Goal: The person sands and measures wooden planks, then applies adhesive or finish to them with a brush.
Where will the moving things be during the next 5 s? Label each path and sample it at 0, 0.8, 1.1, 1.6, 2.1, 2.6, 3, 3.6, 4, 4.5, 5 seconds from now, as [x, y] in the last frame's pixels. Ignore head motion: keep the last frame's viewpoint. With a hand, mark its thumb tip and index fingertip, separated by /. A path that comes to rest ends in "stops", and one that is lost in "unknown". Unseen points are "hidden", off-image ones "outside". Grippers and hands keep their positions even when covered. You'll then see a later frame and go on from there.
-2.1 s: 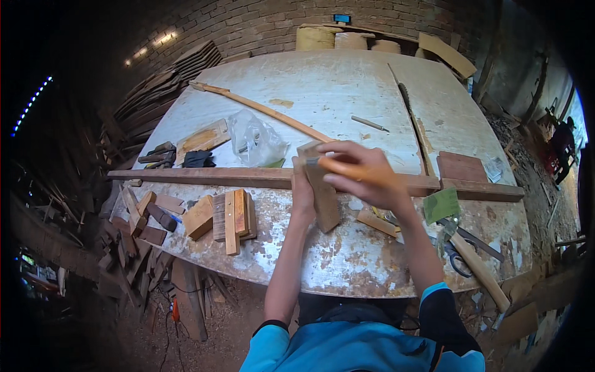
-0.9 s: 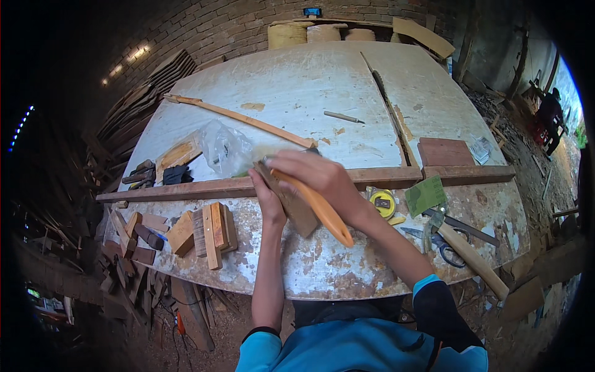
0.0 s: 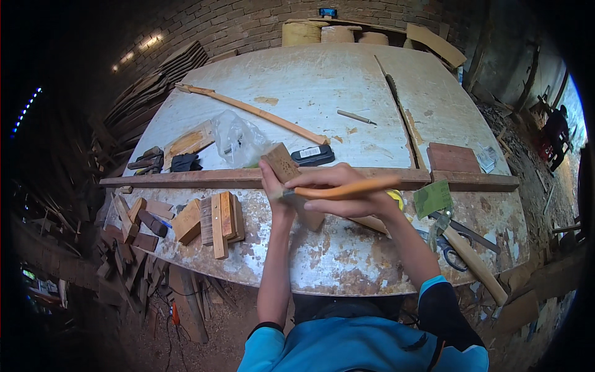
rectangular brown wooden block: [293, 186] [270, 182] [264, 181] [265, 187] [261, 183] [265, 184] [259, 187] [277, 187] [275, 183] [268, 187] [285, 191]
orange-handled paintbrush: [325, 192] [317, 204] [310, 203] [321, 192] [322, 198] [318, 205] [327, 176] [323, 172] [326, 164] [321, 182] [328, 178]
left hand: [263, 162]/[287, 155] [230, 170]/[252, 150] [225, 177]/[243, 154] [217, 185]/[242, 164] [217, 181]/[244, 164] [225, 183]/[239, 161] [228, 179]/[250, 156] [262, 186]/[267, 156] [260, 183]/[265, 148] [231, 184]/[238, 154] [240, 173]/[258, 158]
right hand: [305, 198]/[290, 173] [310, 212]/[294, 193] [305, 213]/[296, 196] [313, 209]/[301, 186] [313, 214]/[299, 193] [309, 216]/[299, 198] [323, 171]/[312, 165] [324, 174]/[312, 162] [331, 158]/[319, 156] [314, 185]/[318, 183] [319, 184]/[324, 184]

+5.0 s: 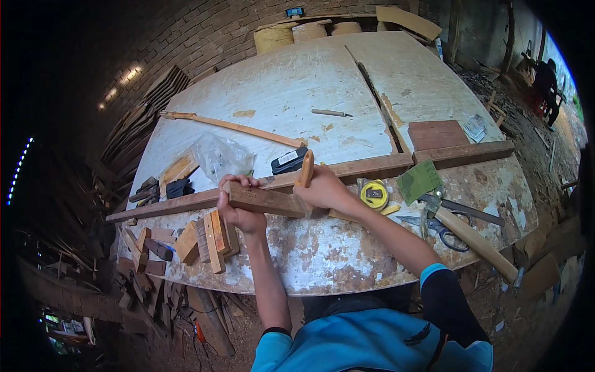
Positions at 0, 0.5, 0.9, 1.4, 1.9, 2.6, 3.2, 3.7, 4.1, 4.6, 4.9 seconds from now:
rectangular brown wooden block: [264, 201] [280, 183] [279, 184] [279, 185] [269, 182] [270, 188] [255, 188] [245, 184] [251, 188] [254, 188] [264, 189]
orange-handled paintbrush: [306, 180] [308, 149] [317, 164] [303, 165] [281, 209] [293, 191] [308, 196] [293, 208] [304, 198] [295, 199] [296, 200]
left hand: [219, 192]/[234, 175] [269, 182]/[276, 164] [250, 176]/[271, 159] [261, 181]/[285, 173] [254, 178]/[273, 171] [241, 181]/[262, 167] [221, 187]/[242, 170] [213, 194]/[224, 171] [221, 189]/[233, 165] [220, 190]/[238, 174] [232, 186]/[251, 170]
right hand: [298, 188]/[304, 187] [292, 163]/[286, 134] [301, 178]/[283, 150] [289, 175]/[285, 147] [279, 216]/[258, 192] [279, 189]/[264, 163] [293, 210]/[278, 204] [286, 213]/[274, 209] [290, 207]/[279, 198] [286, 212]/[278, 206] [281, 205]/[275, 195]

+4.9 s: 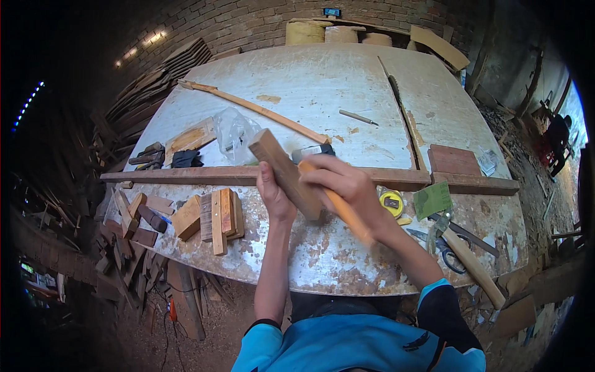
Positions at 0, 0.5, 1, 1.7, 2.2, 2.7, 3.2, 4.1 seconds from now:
rectangular brown wooden block: [287, 176] [294, 179] [311, 190] [309, 185] [298, 165] [293, 173] [289, 181] [317, 202]
orange-handled paintbrush: [328, 193] [346, 171] [356, 166] [342, 182] [309, 205] [317, 204] [317, 209] [334, 185]
left hand: [256, 166]/[278, 154] [287, 165]/[301, 156] [289, 165]/[300, 154] [272, 162]/[279, 139] [244, 164]/[275, 141] [240, 164]/[266, 142] [254, 157]/[268, 145] [286, 163]/[312, 155]
right hand: [311, 195]/[308, 183] [320, 179]/[319, 162] [332, 174]/[327, 158] [322, 179]/[316, 166] [298, 207]/[294, 195] [300, 214]/[292, 208] [322, 222]/[307, 216] [326, 194]/[317, 185]

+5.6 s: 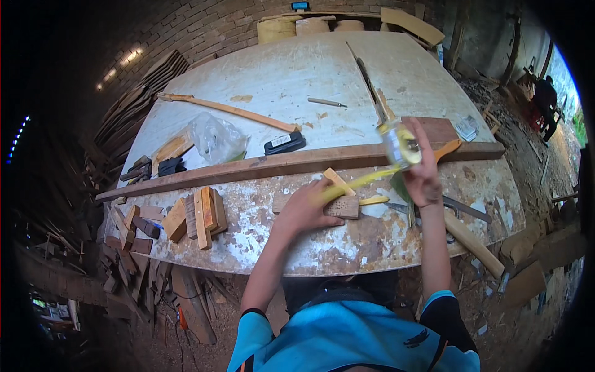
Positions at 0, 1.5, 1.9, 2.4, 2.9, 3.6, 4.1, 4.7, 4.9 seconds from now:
yellow tape measure: [400, 145] [430, 144] [385, 170] [360, 204] [381, 216] [378, 209] [380, 200] [374, 203] [374, 210]
small flat pale wood offcut: [338, 182] [332, 152] [327, 152] stops
left hand: [341, 222]/[341, 192] [322, 160]/[318, 146] [331, 170]/[331, 159] [294, 196]/[296, 192] [265, 199]/[265, 199] [277, 205]/[272, 208] [277, 207]/[270, 211] [276, 207]/[273, 204] [275, 209]/[274, 204]
right hand: [406, 173]/[403, 128] [432, 152]/[423, 128] [382, 186]/[379, 153] [357, 223]/[351, 194] [381, 232]/[383, 210] [378, 224]/[377, 198] [377, 215]/[374, 191] [371, 201]/[368, 192] [369, 216]/[363, 197]

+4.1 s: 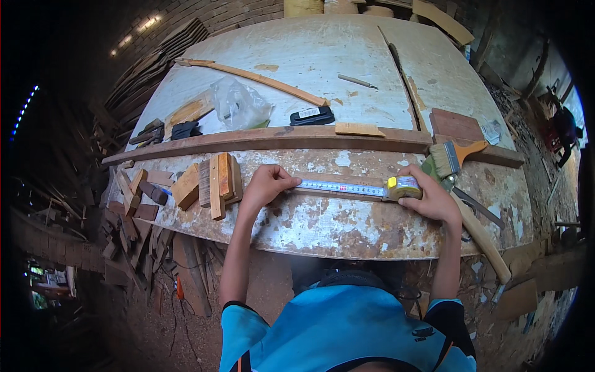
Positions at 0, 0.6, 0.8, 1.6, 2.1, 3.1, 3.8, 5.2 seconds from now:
rectangular brown wooden block: [337, 188] [341, 185] [341, 185] [341, 185] [351, 155] [326, 136] [321, 140] [318, 139]
yellow tape measure: [404, 188] [400, 189] [399, 197] [401, 193] [431, 171] [387, 205] stops
left hand: [298, 181]/[290, 185] [298, 181]/[295, 177] [296, 183]/[296, 178] [299, 149]/[295, 136] [350, 172]/[342, 148] [305, 125]/[344, 116] [317, 125]/[333, 118] [316, 121]/[327, 120]
right hand: [402, 202]/[401, 177] [398, 187]/[394, 178] [395, 202]/[389, 181] [400, 201]/[383, 181] [443, 163]/[417, 140] [395, 190]/[367, 178] [382, 201]/[371, 173] [386, 197]/[363, 181]

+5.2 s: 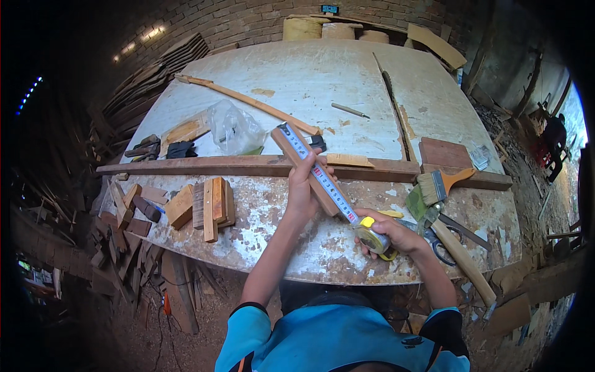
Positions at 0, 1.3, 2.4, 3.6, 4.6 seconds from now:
rectangular brown wooden block: [310, 169] [283, 175] [308, 186] [358, 194] [361, 151]
yellow tape measure: [373, 236] [393, 236] [411, 228] [490, 205] [465, 213]
left hand: [308, 152]/[319, 151] [279, 152]/[288, 174] [298, 156]/[334, 175] [371, 211]/[371, 180] [286, 112]/[268, 110]
right hand: [373, 226]/[352, 210] [392, 227]/[370, 222] [419, 224]/[395, 199] [490, 202]/[502, 201] [460, 218]/[469, 203]

